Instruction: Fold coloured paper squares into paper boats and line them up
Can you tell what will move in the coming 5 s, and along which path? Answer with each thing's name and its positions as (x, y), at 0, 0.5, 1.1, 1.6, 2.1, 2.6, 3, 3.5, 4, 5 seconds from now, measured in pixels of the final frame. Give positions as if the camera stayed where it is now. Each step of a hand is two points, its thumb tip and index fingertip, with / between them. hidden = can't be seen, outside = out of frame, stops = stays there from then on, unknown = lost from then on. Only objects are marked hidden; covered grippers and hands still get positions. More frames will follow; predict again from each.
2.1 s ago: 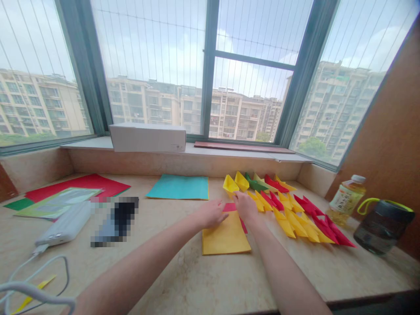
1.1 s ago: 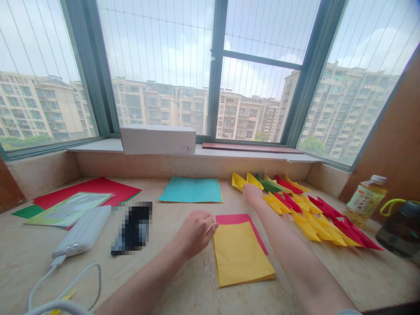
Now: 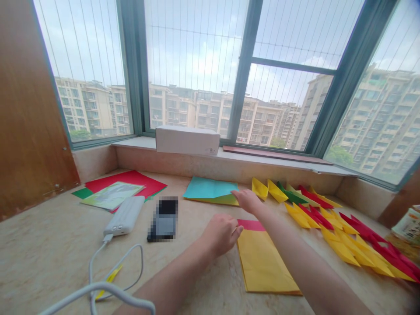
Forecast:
turquoise paper sheet: (212, 189) (213, 184) (248, 223) (252, 223) (253, 222) (244, 216) (248, 205) (246, 209) (250, 215) (250, 198)
left hand: (242, 228)/(237, 235) (225, 197)/(222, 188) (233, 213)/(233, 203) (223, 193)/(230, 197) (232, 205)/(233, 200) (225, 197)/(224, 190) (235, 206)/(231, 193) (236, 209)/(232, 195) (233, 222)/(245, 210) (231, 199)/(239, 200)
right hand: (236, 198)/(233, 197) (242, 227)/(231, 220) (279, 199)/(265, 199) (275, 209)/(269, 208) (271, 216)/(266, 200) (270, 209)/(264, 195) (272, 205)/(268, 196) (271, 213)/(261, 204) (271, 214)/(262, 207) (276, 219)/(267, 215)

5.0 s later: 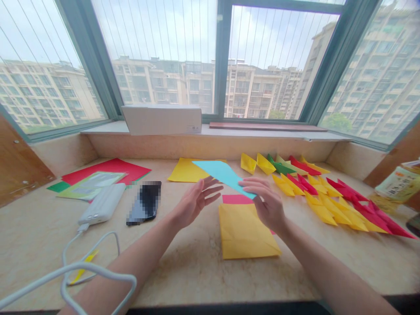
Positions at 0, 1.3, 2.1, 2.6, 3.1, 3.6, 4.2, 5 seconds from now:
turquoise paper sheet: (224, 175) (227, 183) (219, 177) (222, 182) (225, 177) (230, 181) (235, 181) (242, 177)
left hand: (204, 179)/(216, 179) (211, 181)/(208, 179) (205, 177)/(200, 175) (218, 189)/(220, 181) (226, 195)/(222, 181) (234, 205)/(234, 190) (229, 198)/(228, 194) (222, 190)/(229, 190)
right hand: (251, 194)/(242, 191) (234, 198)/(242, 170) (231, 206)/(226, 191) (229, 208)/(226, 194) (227, 205)/(230, 192) (233, 195)/(234, 193) (236, 192)/(236, 190) (234, 196)/(232, 186)

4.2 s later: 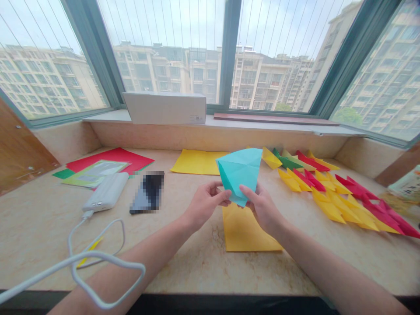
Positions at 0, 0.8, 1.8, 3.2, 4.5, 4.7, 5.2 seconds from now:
turquoise paper sheet: (240, 174) (247, 170) (235, 176) (224, 197) (230, 174) (225, 175) (224, 179)
left hand: (233, 191)/(232, 187) (227, 183)/(233, 183) (222, 180)/(224, 174) (221, 181)/(224, 183) (226, 185)/(218, 181) (227, 187)/(222, 179) (231, 192)/(228, 185)
right hand: (241, 185)/(241, 183) (239, 189)/(237, 179) (249, 183)/(237, 178) (244, 184)/(245, 173) (244, 189)/(241, 177) (235, 198)/(231, 179) (240, 194)/(230, 183)

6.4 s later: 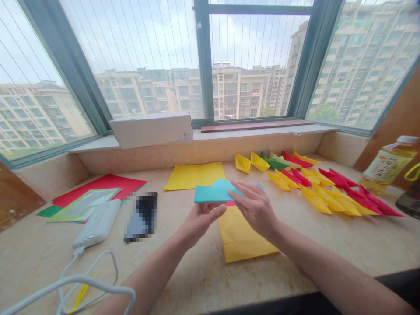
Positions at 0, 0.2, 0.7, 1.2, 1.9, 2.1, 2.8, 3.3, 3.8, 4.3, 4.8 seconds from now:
turquoise paper sheet: (220, 192) (210, 192) (217, 185) (228, 200) (223, 191) (218, 189) (218, 192) (224, 189) (226, 174) (232, 173) (222, 172)
left hand: (226, 206)/(227, 193) (210, 192)/(210, 182) (209, 191)/(210, 179) (216, 203)/(226, 199) (215, 198)/(219, 195) (211, 195)/(213, 188) (218, 201)/(215, 193) (218, 201)/(215, 190) (201, 185)/(199, 184) (206, 189)/(209, 185) (197, 183)/(194, 174)
right hand: (234, 200)/(225, 194) (225, 208)/(215, 200) (242, 182)/(245, 167) (245, 180)/(254, 157) (243, 184)/(243, 181) (242, 186)/(241, 187) (243, 189)/(237, 181) (246, 180)/(244, 183) (252, 174)/(249, 176) (257, 172)/(254, 171) (251, 177)/(248, 176)

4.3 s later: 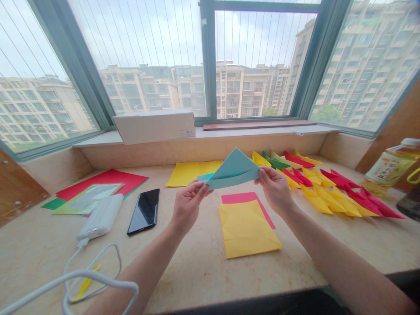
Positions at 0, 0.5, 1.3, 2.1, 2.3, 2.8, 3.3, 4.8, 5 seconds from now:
turquoise paper sheet: (234, 171) (225, 170) (229, 175) (218, 182) (213, 175) (221, 186) (228, 201) (232, 196) (231, 196)
left hand: (209, 186)/(211, 183) (200, 180)/(197, 171) (212, 194)/(214, 186) (231, 200)/(233, 197) (224, 194)/(229, 190) (219, 194)/(216, 199) (222, 197)/(221, 202) (220, 196)/(211, 175) (220, 194)/(212, 177)
right hand: (259, 171)/(256, 170) (253, 176)/(250, 174) (256, 171)/(254, 172) (233, 201)/(222, 193) (235, 209)/(219, 192) (238, 188)/(235, 184) (236, 189)/(237, 208) (246, 182)/(244, 189) (244, 183)/(242, 175)

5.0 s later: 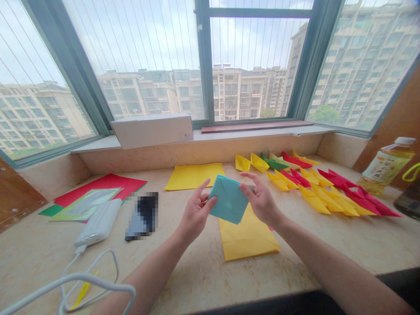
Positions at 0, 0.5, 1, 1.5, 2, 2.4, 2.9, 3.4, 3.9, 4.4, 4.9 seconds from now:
turquoise paper sheet: (229, 199) (229, 203) (231, 200) (226, 214) (226, 210) (229, 212) (229, 213) (233, 211) (227, 202) (226, 209) (230, 207)
left hand: (218, 197)/(210, 180) (225, 209)/(224, 188) (228, 211)/(233, 205) (227, 206)/(235, 215) (226, 206)/(223, 202) (229, 213)/(224, 207) (230, 213)/(222, 210) (231, 214)/(228, 206) (227, 206)/(221, 205) (223, 201)/(221, 204) (222, 203)/(219, 184)
right hand: (241, 185)/(239, 177) (237, 188)/(237, 178) (231, 199)/(231, 180) (229, 204)/(233, 215) (232, 202)/(238, 217) (229, 206)/(221, 204) (228, 209)/(224, 209) (233, 205)/(229, 205) (230, 202)/(235, 199) (227, 204)/(223, 202) (232, 194)/(229, 192)

